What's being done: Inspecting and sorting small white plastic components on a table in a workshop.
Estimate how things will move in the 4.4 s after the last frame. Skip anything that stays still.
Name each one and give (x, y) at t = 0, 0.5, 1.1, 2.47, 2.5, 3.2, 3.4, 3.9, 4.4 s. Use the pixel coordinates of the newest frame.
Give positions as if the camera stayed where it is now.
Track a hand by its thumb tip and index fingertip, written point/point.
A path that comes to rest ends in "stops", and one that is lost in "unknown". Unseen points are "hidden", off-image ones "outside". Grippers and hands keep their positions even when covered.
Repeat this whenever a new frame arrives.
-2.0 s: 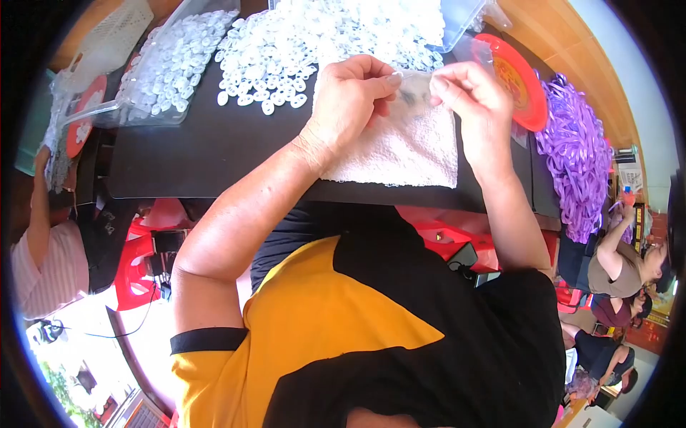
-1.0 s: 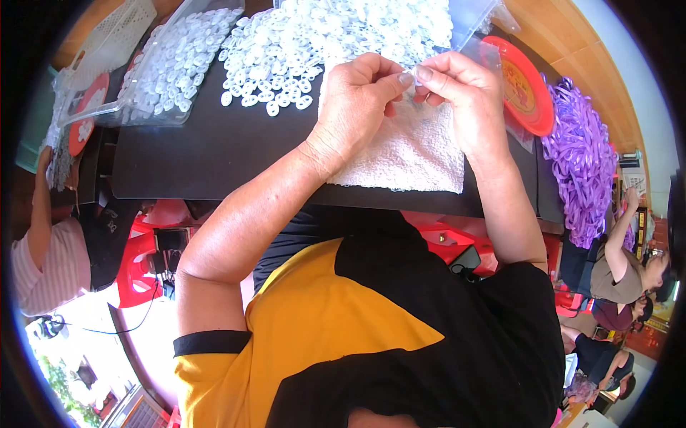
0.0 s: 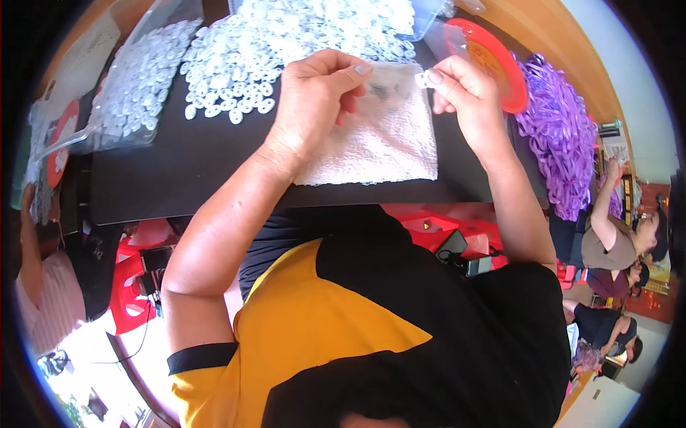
small white oval plastic component: (424, 79) (437, 100) hidden (395, 92) (394, 91) (391, 90) (384, 91) outside hidden
left hand: (363, 69)/(369, 76) (370, 82)/(371, 86) (374, 84)/(377, 88) (393, 109)/(392, 91) (393, 110)/(391, 91) (393, 106)/(393, 87) (388, 105)/(382, 87) (374, 102)/(376, 91) (366, 100)/(369, 96)
right hand: (429, 75)/(431, 84) (440, 100)/(451, 102) (436, 100)/(447, 102) (398, 85)/(397, 101) (398, 85)/(397, 102) (396, 82)/(397, 100) (392, 86)/(389, 101) outside (413, 26)/(410, 21)

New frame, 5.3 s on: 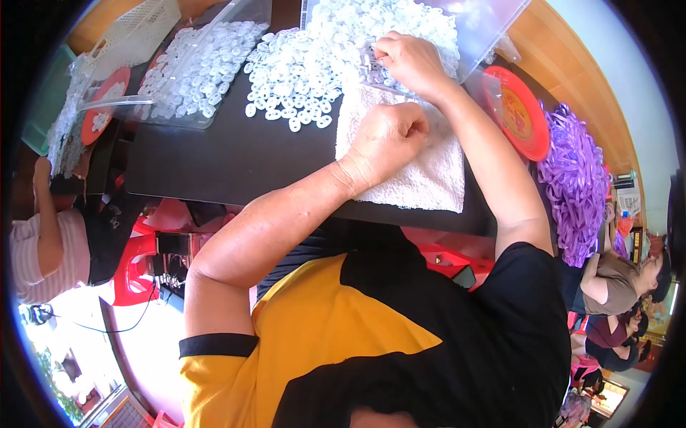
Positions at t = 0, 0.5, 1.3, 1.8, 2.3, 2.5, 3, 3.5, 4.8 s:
small white oval plastic component: hidden hidden (410, 90) (412, 93) (404, 97) (400, 101) (405, 106) (405, 101) (416, 95)
left hand: (419, 138)/(419, 133) (419, 136)/(419, 129) (403, 93)/(401, 92) (405, 89)/(399, 93) (400, 92)/(399, 99) (395, 92)/(394, 95) (400, 101)/(405, 96) stops
right hand: (386, 61)/(377, 53) (392, 62)/(391, 55) (418, 96)/(416, 98) (421, 101)/(420, 100) (421, 106)/(422, 103) (440, 125)/(443, 124) (425, 149)/(427, 147) (427, 143)/(428, 144) (423, 99)/(423, 87)

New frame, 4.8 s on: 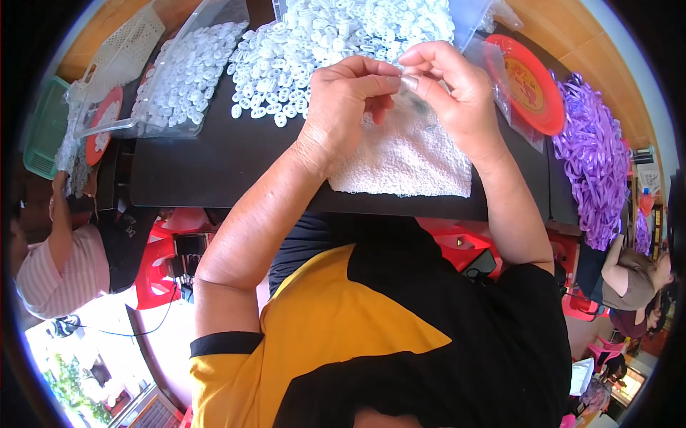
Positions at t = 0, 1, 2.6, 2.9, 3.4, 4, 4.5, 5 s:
small white oval plastic component: (404, 72) (403, 72) (401, 74) (403, 75) (400, 78) (404, 75) (396, 75) (390, 93)
left hand: (389, 79)/(395, 76) (383, 69)/(393, 70) (396, 77)/(397, 84) (396, 80)/(397, 85) (396, 83)/(396, 87) (394, 80)/(395, 84) (396, 80)/(396, 85) (362, 59)/(362, 63)
right hand: (412, 76)/(409, 62) (420, 71)/(419, 66) (410, 75)/(411, 71) (412, 76)/(412, 72) (416, 78)/(413, 75) (415, 76)/(412, 71) (404, 79)/(403, 76) (394, 94)/(394, 90)

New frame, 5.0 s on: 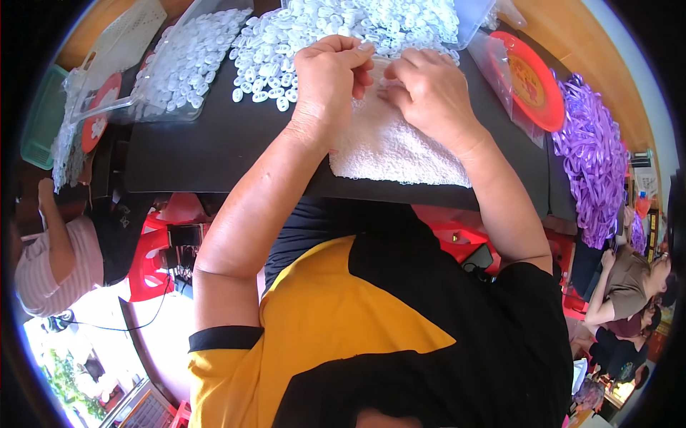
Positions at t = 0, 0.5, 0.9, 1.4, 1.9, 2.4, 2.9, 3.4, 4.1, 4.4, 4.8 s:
small white oval plastic component: (395, 81) (388, 100) (397, 88) (408, 73) (419, 59) (410, 62) (404, 65) (419, 51) (409, 55) (413, 59) (409, 62)
left hand: (368, 47)/(367, 50) (370, 44)/(366, 47) (370, 42)/(368, 45) (367, 42)/(365, 46) (392, 60)/(390, 66) (396, 64)/(398, 69) (404, 69)/(402, 78) (400, 63)/(402, 72) (405, 63)/(404, 68) (407, 64)/(406, 66) (403, 66)/(400, 71)
right hand: (397, 83)/(398, 79) (412, 86)/(413, 85) (388, 94)/(398, 90) (384, 105)/(380, 100) (424, 58)/(422, 57) (419, 64)/(417, 58) (415, 68)/(413, 63) (428, 54)/(421, 42) (423, 57)/(414, 48) (426, 59)/(417, 59) (415, 65)/(414, 71)

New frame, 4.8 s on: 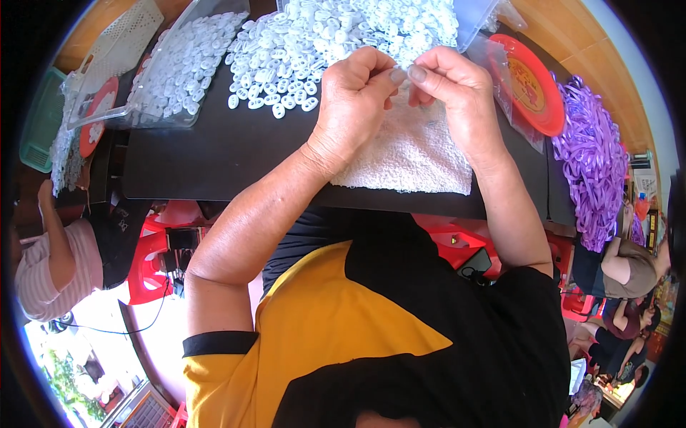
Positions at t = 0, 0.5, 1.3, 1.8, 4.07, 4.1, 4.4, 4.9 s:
small white oval plastic component: (406, 67) (407, 67) (407, 72) (410, 74) hidden hidden (442, 110) (430, 101)
left hand: (400, 72)/(398, 77) (398, 69)/(396, 78) (405, 77)/(398, 82) (409, 79)/(405, 85) (411, 93)/(413, 94) (411, 93)/(414, 93) (428, 119)/(435, 101) (427, 118)/(427, 98)
right hand: (412, 71)/(412, 77) (415, 68)/(410, 76) (413, 72)/(413, 81) (418, 74)/(416, 86) (475, 109)/(486, 115) (475, 107)/(487, 115) (444, 103)/(447, 115) (440, 95)/(436, 105)

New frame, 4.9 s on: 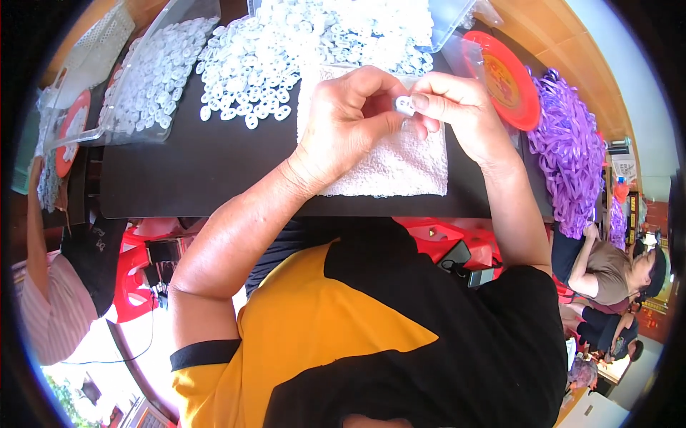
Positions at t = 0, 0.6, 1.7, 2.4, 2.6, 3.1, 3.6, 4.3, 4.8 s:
small white oval plastic component: (404, 105) (297, 16) hidden hidden hidden hidden hidden hidden hidden
small white oval plastic component: hidden hidden hidden (345, 45) (346, 89) (380, 92) hidden hidden (383, 103)
left hand: (402, 122)/(402, 102) (313, 47)/(297, 22) (365, 57)/(367, 43) (356, 57)/(359, 50) (341, 81)/(354, 76) (372, 100)/(375, 94) (368, 92)/(367, 84) (370, 107)/(377, 104) (370, 104)/(369, 99)
right hand: (415, 99)/(410, 109) (420, 65)/(412, 86) (395, 98)/(392, 90) (388, 105)/(383, 100) (394, 99)/(389, 95) (409, 86)/(405, 75) (405, 87)/(404, 82) (407, 90)/(404, 83) (400, 97)/(396, 97)

